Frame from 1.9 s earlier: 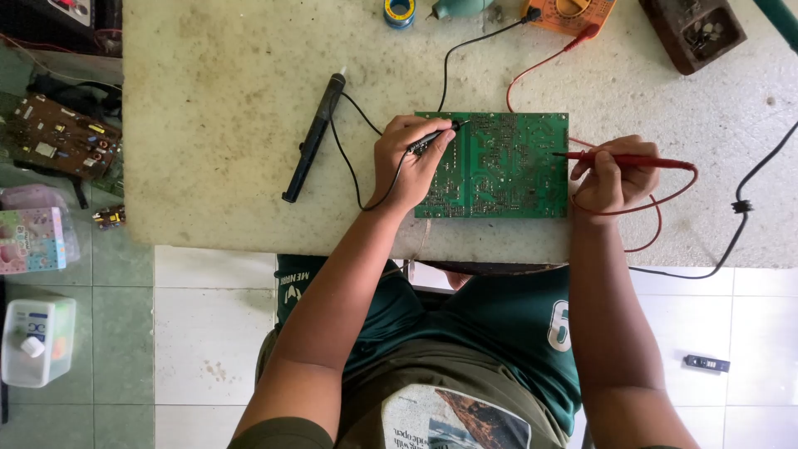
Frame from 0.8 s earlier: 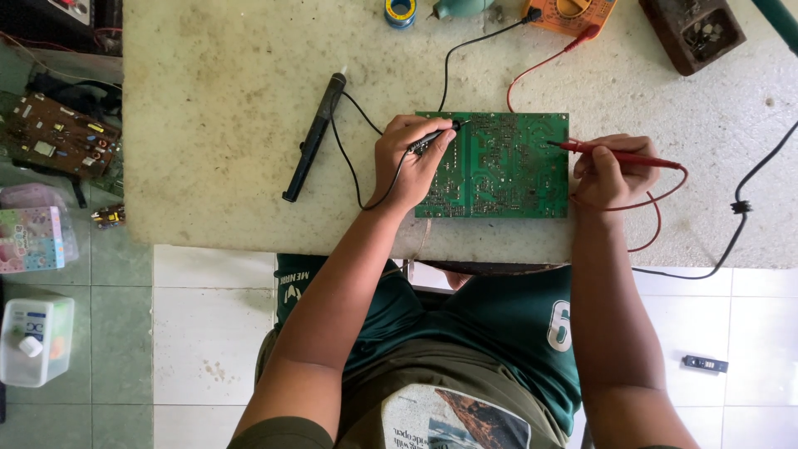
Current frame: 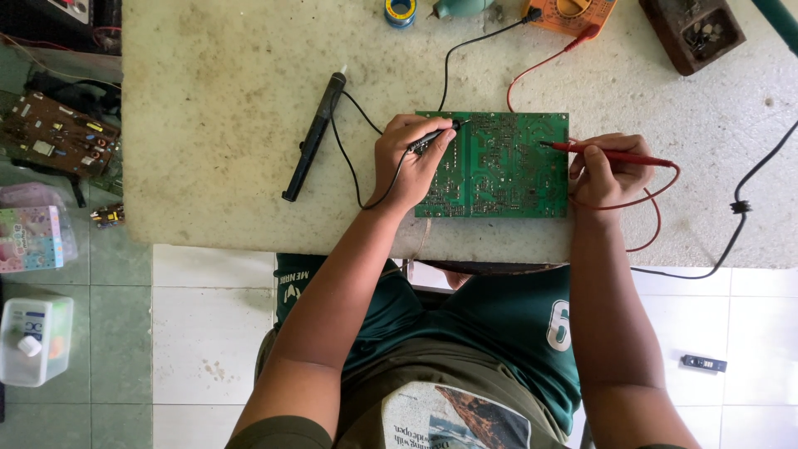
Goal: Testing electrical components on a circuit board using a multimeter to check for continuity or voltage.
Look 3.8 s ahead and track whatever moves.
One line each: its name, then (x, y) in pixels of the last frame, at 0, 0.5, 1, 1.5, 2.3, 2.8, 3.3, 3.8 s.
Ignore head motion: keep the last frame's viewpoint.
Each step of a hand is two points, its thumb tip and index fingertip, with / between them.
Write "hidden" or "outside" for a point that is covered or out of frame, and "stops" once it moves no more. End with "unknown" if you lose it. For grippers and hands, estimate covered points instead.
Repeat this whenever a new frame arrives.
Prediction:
left hand: (451, 132)/(450, 122) (453, 135)/(450, 125) (463, 144)/(460, 140) stops

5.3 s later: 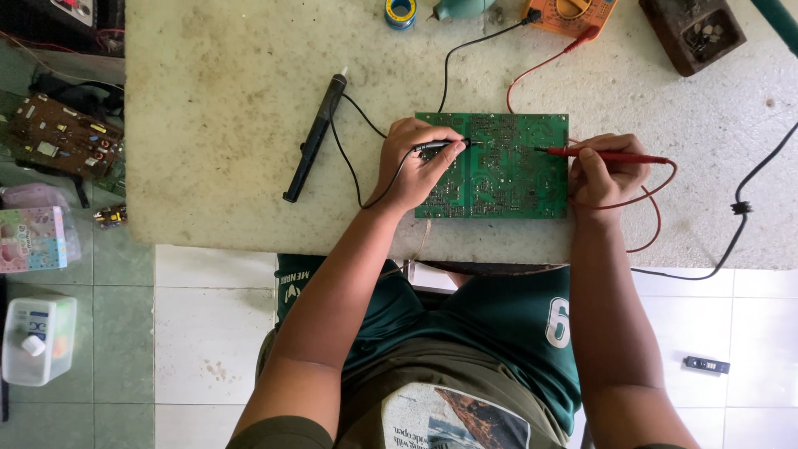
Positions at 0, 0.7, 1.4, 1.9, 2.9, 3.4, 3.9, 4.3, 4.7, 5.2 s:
red multimeter probe: (603, 155) (608, 155) (623, 179) (594, 183) (762, 110) (660, 191) (630, 179) (624, 181) (624, 179) (628, 190)
left hand: (462, 145)/(461, 138) (462, 142)/(460, 136) (462, 143)/(461, 140) (462, 145)/(460, 141) (463, 144)/(462, 143) (463, 144)/(460, 140) (457, 152)/(455, 144) (459, 156)/(458, 149) stops
right hand: (583, 149)/(592, 153) (589, 144)/(597, 148) (683, 186)/(601, 169) (606, 211)/(600, 189) (787, 100)/outside (678, 194)/(680, 190) (620, 175)/(632, 166) (607, 176)/(620, 176) (608, 174)/(620, 174) (611, 182)/(626, 186)

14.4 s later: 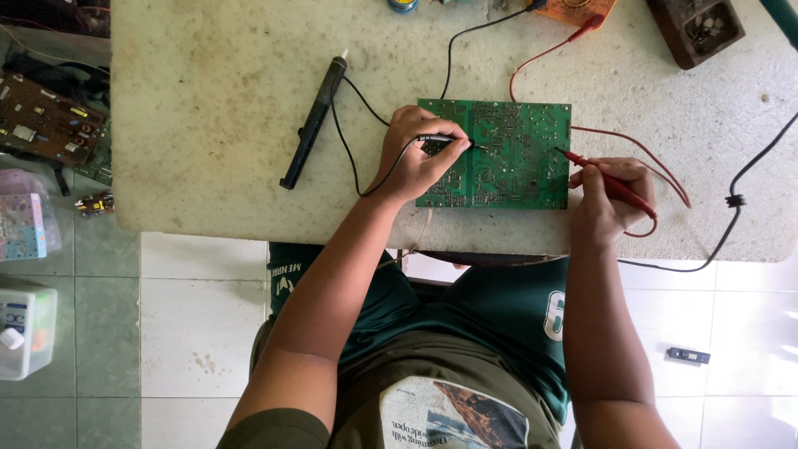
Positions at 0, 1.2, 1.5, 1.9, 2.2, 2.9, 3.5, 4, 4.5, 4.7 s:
red multimeter probe: (605, 178) (605, 179) (604, 178) (594, 177) (588, 162) (613, 168) (595, 177) stops
black multimeter probe: (450, 141) (458, 149) (460, 148) (461, 147) (459, 147) (476, 166) stops
left hand: (467, 142)/(465, 142) (477, 157)/(471, 147) (478, 155)/(472, 147) (476, 151)/(471, 147) (475, 148)/(470, 143) (495, 165)/(494, 159) (491, 171)/(492, 162) stops
right hand: (589, 168)/(603, 178) (592, 168)/(605, 179) (592, 167)/(606, 180) (580, 174)/(582, 170) (545, 159)/(557, 152) (580, 159)/(595, 161) (553, 170)/(564, 167) stops

